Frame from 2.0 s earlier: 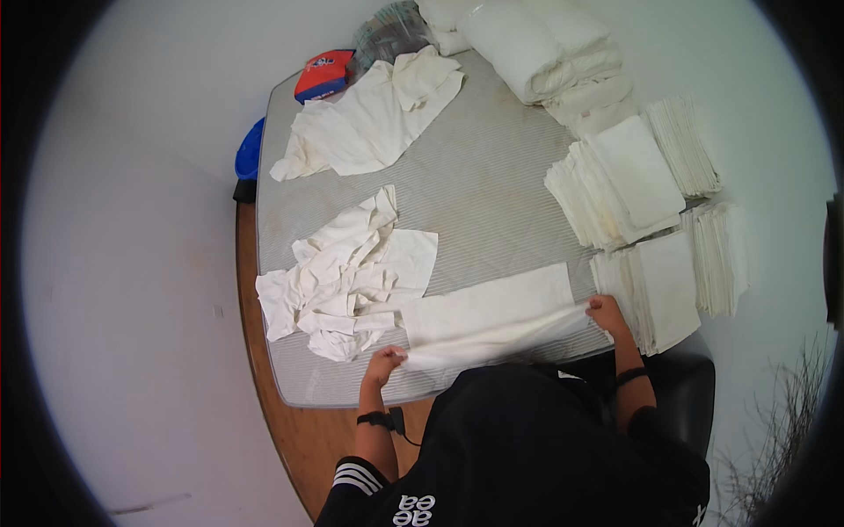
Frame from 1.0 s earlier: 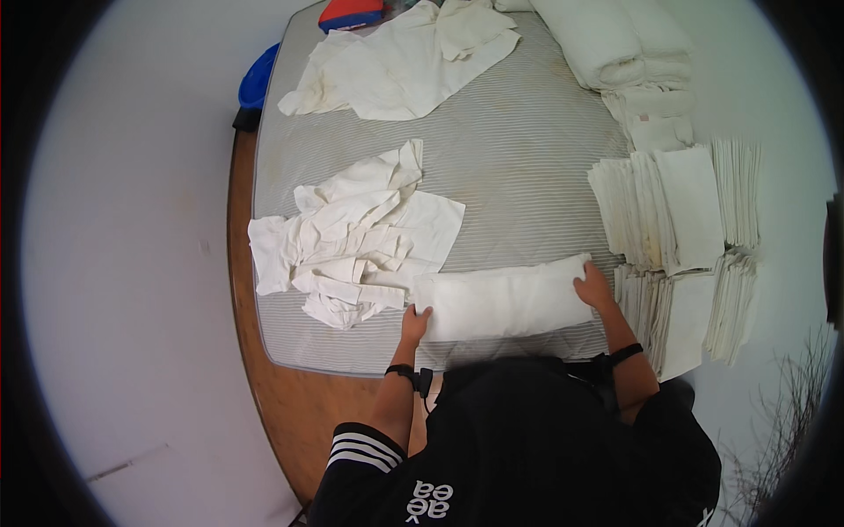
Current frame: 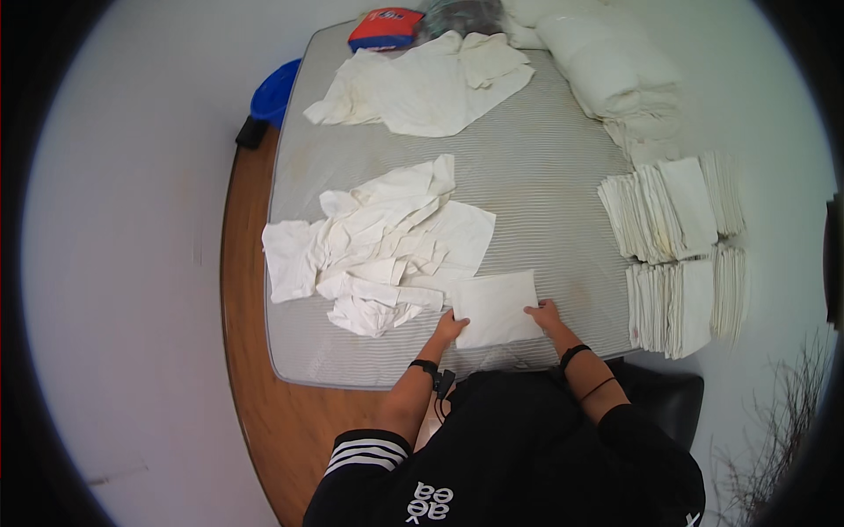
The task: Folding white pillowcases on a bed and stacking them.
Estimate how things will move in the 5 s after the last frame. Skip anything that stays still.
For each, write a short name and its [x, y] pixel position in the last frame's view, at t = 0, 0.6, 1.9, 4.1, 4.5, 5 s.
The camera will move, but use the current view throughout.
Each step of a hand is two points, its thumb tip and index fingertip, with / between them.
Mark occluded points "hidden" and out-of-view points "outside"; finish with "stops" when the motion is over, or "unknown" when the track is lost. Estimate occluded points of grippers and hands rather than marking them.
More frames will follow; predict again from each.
white pillowcase: [494, 310] [561, 310] [699, 303] stops
white pillowcase: [463, 240] [463, 240] [463, 240] [450, 267] [495, 233] [564, 303]
left hand: [469, 319]/[464, 311] [528, 296]/[531, 285] [507, 311]/[501, 308] [445, 288]/[474, 285] [367, 268]/[366, 260] [567, 298]/[578, 258]
right hand: [527, 307]/[540, 303] [585, 323]/[582, 311] [611, 344]/[605, 349] [487, 275]/[482, 279] [664, 266]/[650, 276] [578, 300]/[574, 299]

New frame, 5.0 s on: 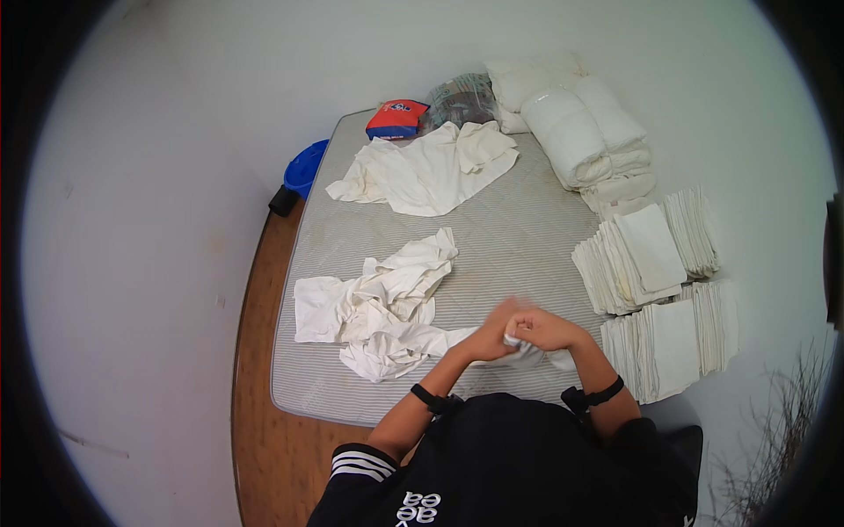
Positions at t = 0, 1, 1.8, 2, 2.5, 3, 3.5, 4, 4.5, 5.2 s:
white pillowcase: [525, 352] [503, 320] [518, 247] [501, 323] [501, 372] [502, 371] [500, 372] [498, 364] [509, 315] [499, 350]
left hand: [518, 342]/[525, 307] [444, 283]/[439, 283] [439, 314]/[445, 305] [438, 412]/[438, 409] [435, 382]/[433, 378] [450, 307]/[446, 309] [456, 304]/[454, 306] [457, 300]/[455, 304] [397, 284]/[398, 278] [406, 306]/[403, 295]
right hand: [515, 337]/[515, 338] [589, 279]/[587, 271] [598, 314]/[595, 309] [572, 412]/[568, 409] [583, 397]/[579, 390] [573, 375]/[577, 373] [571, 362]/[570, 365] [568, 355]/[565, 358] [617, 309]/[613, 303] [608, 316]/[606, 305]

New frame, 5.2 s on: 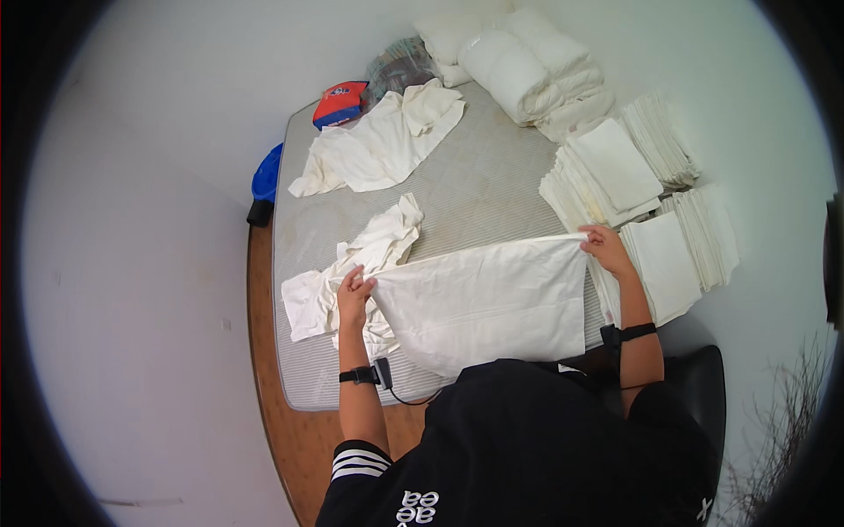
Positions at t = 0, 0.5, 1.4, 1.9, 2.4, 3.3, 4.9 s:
white pillowcase: [481, 303] [484, 270] [499, 329] [498, 332] [499, 332] [495, 329] [480, 341]
left hand: [372, 280]/[368, 270] [383, 331]/[385, 327] [416, 323]/[408, 317] [424, 340]/[418, 332] [429, 338]/[420, 324] [427, 342]/[416, 341] [462, 349]/[456, 352]
right hand: [583, 245]/[579, 234] [597, 292]/[594, 287] [579, 307]/[583, 299] [577, 316]/[581, 307] [575, 316]/[575, 305] [568, 319]/[582, 314] [522, 355]/[527, 356]

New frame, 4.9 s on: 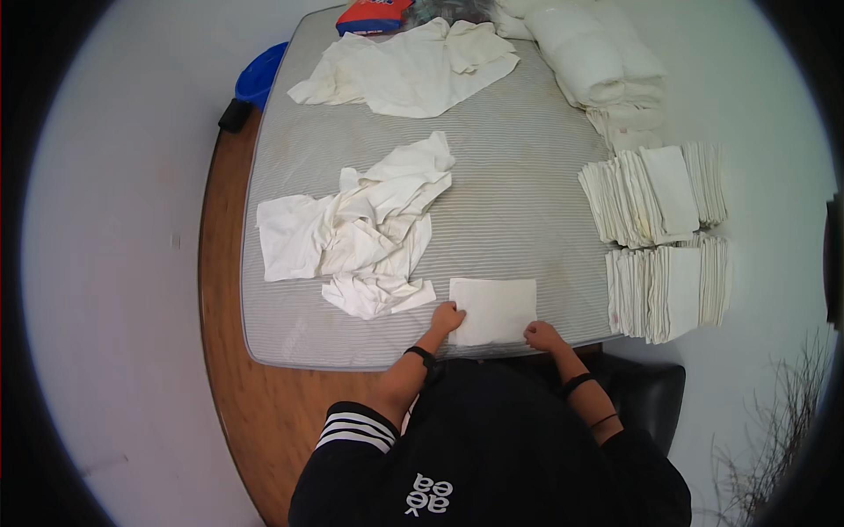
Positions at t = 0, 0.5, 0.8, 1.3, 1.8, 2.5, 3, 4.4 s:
white pillowcase: [493, 311] [483, 303] [508, 303] [698, 295] [688, 293] stops
white pillowcase: [373, 294] [373, 294] [373, 294] [373, 294] [373, 294] [373, 294] [380, 288] [574, 352]
left hand: [465, 313]/[455, 314] [448, 312]/[446, 308] [462, 294]/[460, 288] [676, 246]/[672, 239] [648, 237]/[647, 228] [389, 349]/[384, 352] [398, 295]/[404, 307] [571, 313]/[578, 298]
right hand: [526, 332]/[529, 333] [509, 309]/[520, 314] [523, 308]/[524, 307] [688, 325]/[688, 318] [654, 326]/[643, 342] [557, 296]/[563, 302] [496, 302]/[505, 301] [583, 337]/[570, 324]

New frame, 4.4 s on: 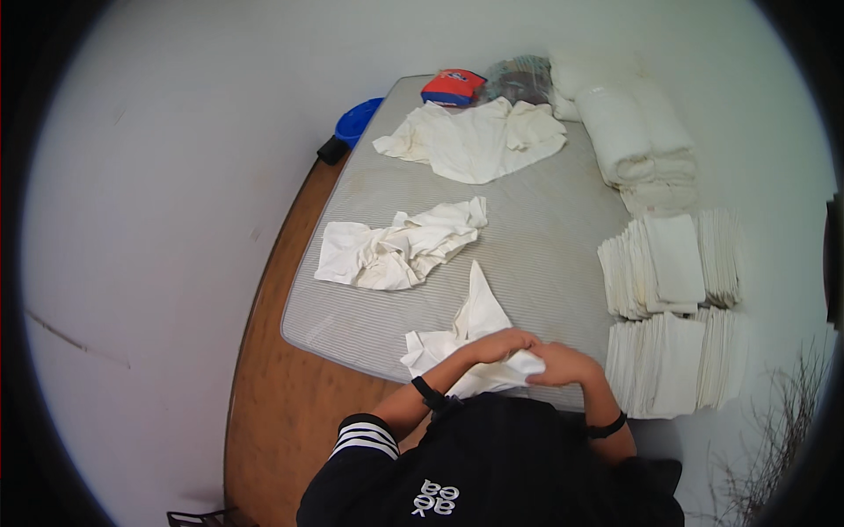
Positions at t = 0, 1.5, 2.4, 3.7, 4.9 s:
white pillowcase: [475, 345] [514, 350] [562, 176] [517, 346] [511, 335]
left hand: [528, 352]/[542, 344] [504, 339]/[506, 331] [429, 109]/[436, 94] [437, 344]/[437, 343] [448, 303]/[444, 304]
right hand: [535, 377]/[527, 364] [535, 378]/[536, 362] [688, 185]/[696, 179] [585, 380]/[584, 376] [580, 335]/[583, 337]

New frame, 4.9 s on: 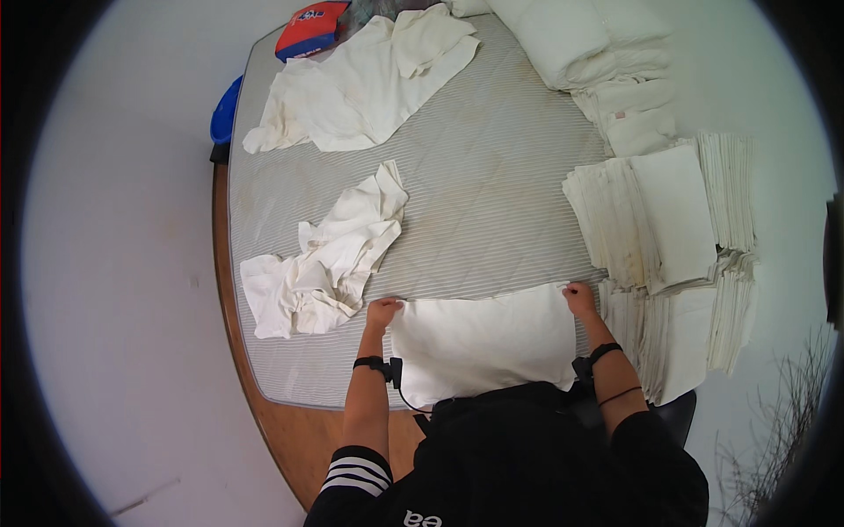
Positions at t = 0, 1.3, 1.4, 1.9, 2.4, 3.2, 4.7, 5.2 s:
white pillowcase: [483, 343] [485, 302] [483, 305] [486, 350] [482, 327] [439, 335] [448, 334] [679, 350]
left hand: [401, 303]/[397, 304] [330, 364]/[327, 353] [352, 376]/[351, 365] [397, 409]/[399, 404] [389, 328]/[377, 323] [404, 346]/[406, 347] [414, 337]/[411, 329] [677, 299]/[671, 287]
right hand: [563, 289]/[566, 288] [631, 323]/[631, 317] [613, 341]/[614, 334] [586, 378]/[582, 373] [573, 301]/[581, 291] [458, 345]/[468, 332] [476, 339]/[482, 334] [672, 390]/[674, 373]

